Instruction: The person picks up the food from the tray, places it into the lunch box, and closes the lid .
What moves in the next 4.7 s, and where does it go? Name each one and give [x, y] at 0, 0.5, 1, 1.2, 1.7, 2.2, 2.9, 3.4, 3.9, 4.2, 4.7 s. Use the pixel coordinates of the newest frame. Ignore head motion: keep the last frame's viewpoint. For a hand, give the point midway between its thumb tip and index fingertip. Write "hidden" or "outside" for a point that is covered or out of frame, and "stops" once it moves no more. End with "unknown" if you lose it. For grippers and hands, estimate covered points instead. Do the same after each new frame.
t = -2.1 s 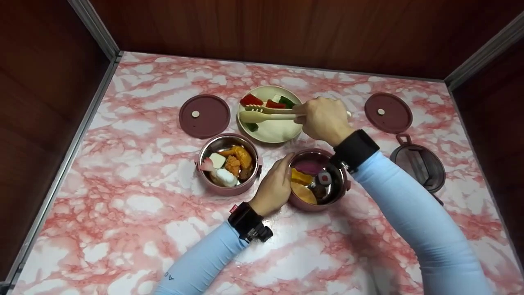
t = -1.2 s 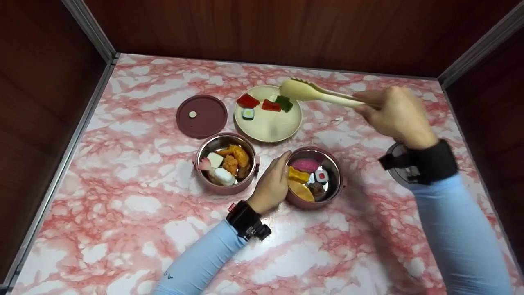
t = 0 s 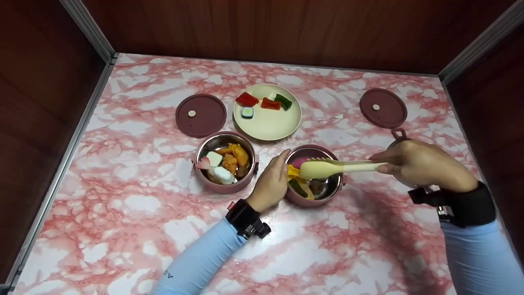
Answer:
pale yellow tongs: [344, 167] [350, 130] [344, 120] [341, 125] [328, 131] [302, 119] [282, 107] [293, 105] [341, 119] [357, 157] [345, 163]
sushi roll with green center: [247, 112] [247, 112] [247, 112] [247, 112] [247, 112] [247, 112] [247, 112] [257, 112] [295, 132] [313, 179] [313, 191]
right hand: [378, 163] [379, 142] [368, 134] [364, 135] [353, 138] [326, 123] [300, 104] [315, 103] [371, 112] [384, 145] [374, 142]

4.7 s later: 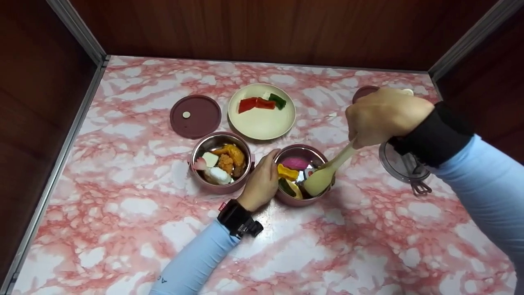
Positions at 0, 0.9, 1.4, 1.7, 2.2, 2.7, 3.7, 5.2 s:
pale yellow tongs: [340, 160] [338, 146] [330, 106] [309, 94] [295, 104] [316, 116] [328, 163] [344, 123]
red-orange bacon strip: [265, 103] [265, 103] [265, 103] [265, 103] [265, 103] [282, 103] [292, 170] [288, 167]
right hand: [367, 139] [363, 134] [355, 101] [329, 92] [317, 105] [338, 124] [356, 162] [372, 134]

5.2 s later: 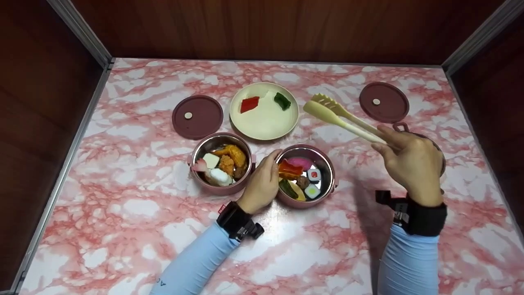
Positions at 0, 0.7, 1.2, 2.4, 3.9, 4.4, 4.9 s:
pale yellow tongs: [348, 122] [318, 98] [311, 103] [338, 173] [336, 178] [350, 137] [316, 110]
green pepper piece: [282, 101] [282, 101] [283, 105] [303, 181] [296, 187] stops
right hand: [377, 133] [340, 107] [331, 106] [374, 171] [370, 178] [384, 145] [343, 113]

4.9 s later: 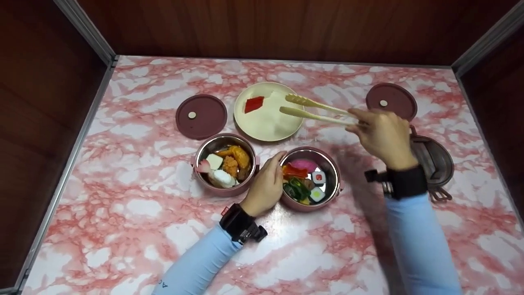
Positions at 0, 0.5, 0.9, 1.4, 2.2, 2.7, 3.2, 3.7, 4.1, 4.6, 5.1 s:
pale yellow tongs: [323, 111] [296, 86] [298, 91] [297, 95] [343, 101] [358, 154] [353, 157] [351, 145] [358, 122] [333, 97] [296, 101]
pale white vegetable slice: [266, 93] [266, 93] [260, 96] [259, 100] [294, 111] [314, 180] [320, 181] [316, 175] stops
right hand: [350, 115] [315, 84] [317, 93] [316, 95] [375, 99] [395, 141] [380, 142] [382, 127] [390, 109] [364, 96] [320, 101]

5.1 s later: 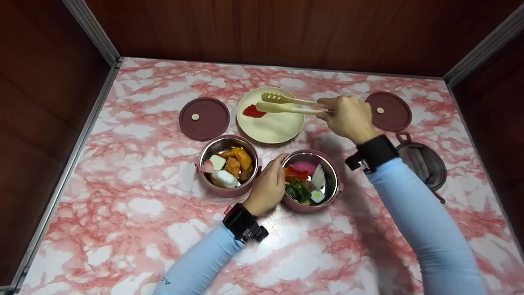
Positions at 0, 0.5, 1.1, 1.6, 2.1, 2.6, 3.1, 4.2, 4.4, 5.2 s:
pale yellow tongs: [298, 106] [286, 109] [307, 96] [357, 129] [352, 167] [354, 160] [352, 164] [297, 109] [290, 112] [293, 114]
red pepper piece: [254, 111] [253, 110] [268, 99] [308, 153] [315, 196] stops
right hand: [321, 106] [305, 109] [334, 95] [389, 117] [381, 148] [384, 147] [382, 148] [322, 110] [312, 112] [340, 101]

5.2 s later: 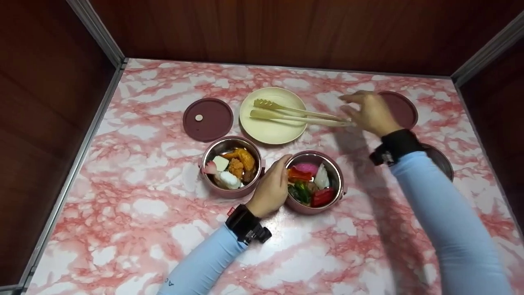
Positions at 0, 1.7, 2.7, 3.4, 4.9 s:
round maroon lid with white valve: [398, 110] [392, 106] [357, 171] [336, 185] [326, 183]
right hand: [344, 102] [418, 108] [377, 139] [346, 146] [338, 160]

